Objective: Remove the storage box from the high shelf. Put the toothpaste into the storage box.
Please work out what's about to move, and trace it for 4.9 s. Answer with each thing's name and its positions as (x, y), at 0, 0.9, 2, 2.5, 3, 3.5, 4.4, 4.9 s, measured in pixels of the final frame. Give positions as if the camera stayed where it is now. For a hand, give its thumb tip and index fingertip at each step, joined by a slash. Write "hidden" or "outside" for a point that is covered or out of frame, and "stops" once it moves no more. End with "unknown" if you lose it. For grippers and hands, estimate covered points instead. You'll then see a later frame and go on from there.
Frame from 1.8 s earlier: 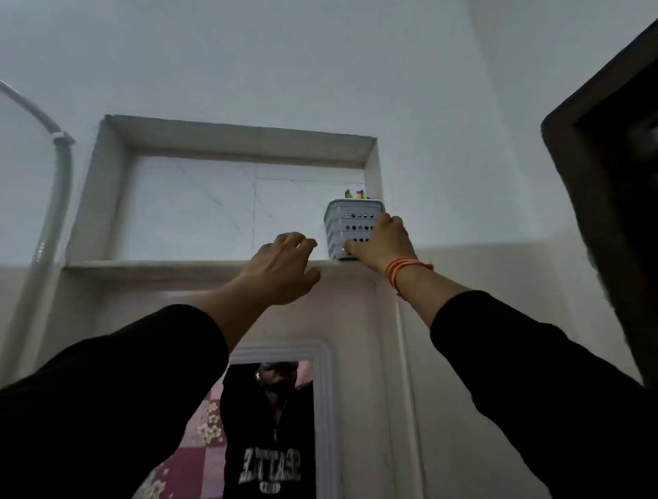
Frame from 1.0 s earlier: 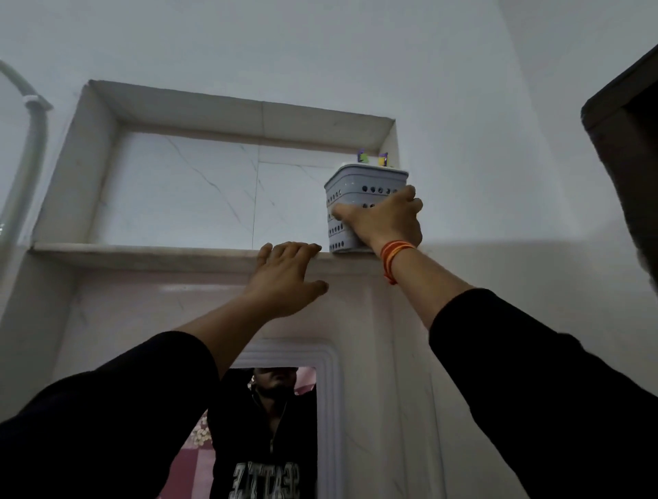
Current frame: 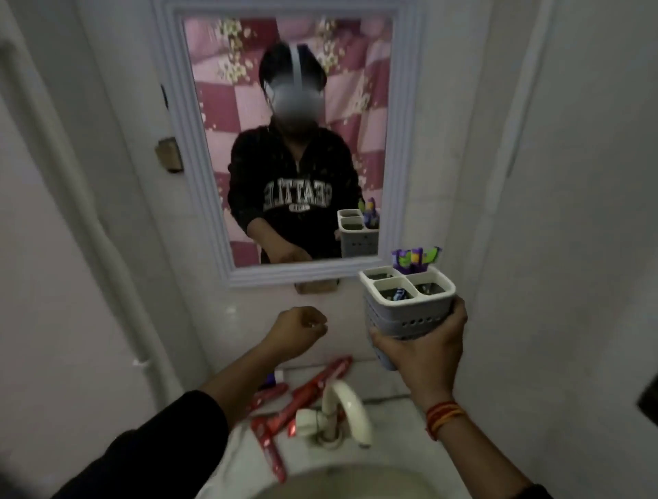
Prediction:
gray four-compartment storage box: (408, 309) (390, 409) (405, 421) (396, 410) stops
small red toothpaste tube: (331, 374) (342, 370) (426, 392) (417, 413) stops
small red toothpaste tube: (306, 392) hidden hidden hidden hidden (364, 333) hidden hidden
left hand: (324, 330)/(325, 325) (325, 377)/(322, 363) (425, 375)/(427, 374) (322, 397)/(319, 394) (332, 396)/(326, 393) (368, 332)/(374, 330) (373, 357)/(374, 353) (291, 429)/(292, 413)
right hand: (370, 335)/(442, 291) (374, 450)/(405, 397) (401, 448)/(415, 393) (401, 439)/(407, 405) (400, 439)/(402, 411) (396, 432)/(402, 411) (396, 435)/(404, 407) (389, 444)/(404, 403)

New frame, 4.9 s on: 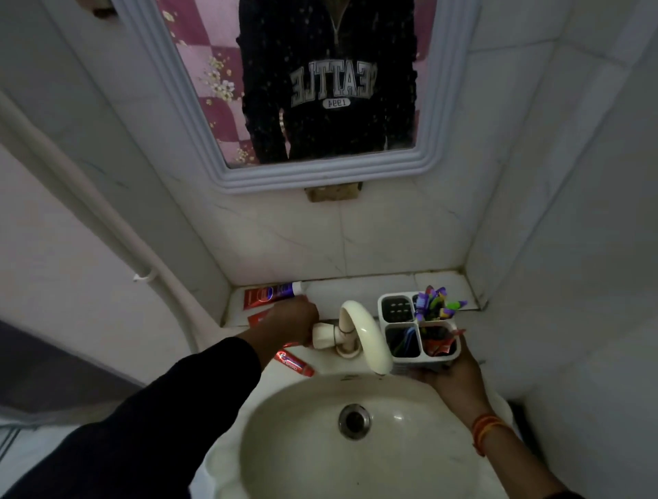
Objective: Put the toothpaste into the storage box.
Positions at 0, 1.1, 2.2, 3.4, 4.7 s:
small red toothpaste tube: (293, 341) hidden (409, 350) hidden hidden
small red toothpaste tube: (293, 361) hidden (298, 360) (407, 338) (403, 347)
small red toothpaste tube: (258, 317) (258, 317) (258, 317) (258, 317) (387, 281)
left hand: (308, 342)/(310, 327) (407, 295)/(415, 293) (287, 354)/(290, 346) (416, 316)/(409, 311) (388, 284)/(382, 269)

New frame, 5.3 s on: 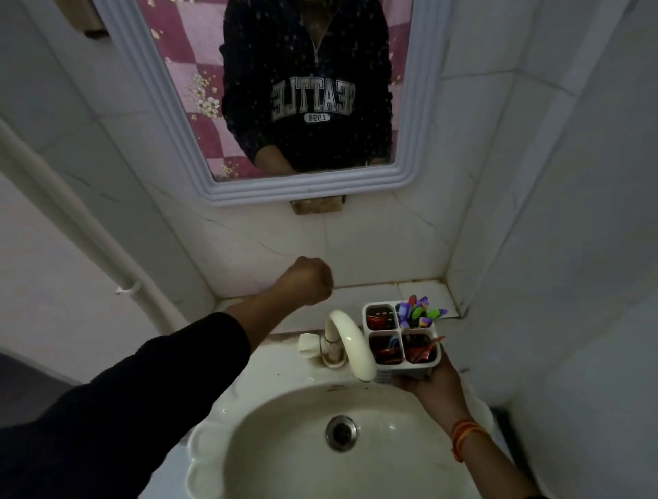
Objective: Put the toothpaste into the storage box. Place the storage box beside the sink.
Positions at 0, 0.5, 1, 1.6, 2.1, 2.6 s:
gray four-compartment storage box: (401, 340) (403, 339) (402, 339) (401, 342) (415, 310) (428, 281)
red and purple toothpaste tube with white cap: hidden (260, 308) (317, 285) (382, 313) stops
left hand: (325, 289)/(325, 286) (264, 315)/(268, 300) (323, 291)/(320, 274) (405, 292)/(385, 290) (400, 247)/(384, 278) (393, 233)/(399, 254)
right hand: (390, 379)/(408, 339) (400, 375)/(407, 343) (391, 382)/(407, 344) (397, 382)/(411, 344) (418, 348)/(427, 314) (431, 313)/(444, 280)

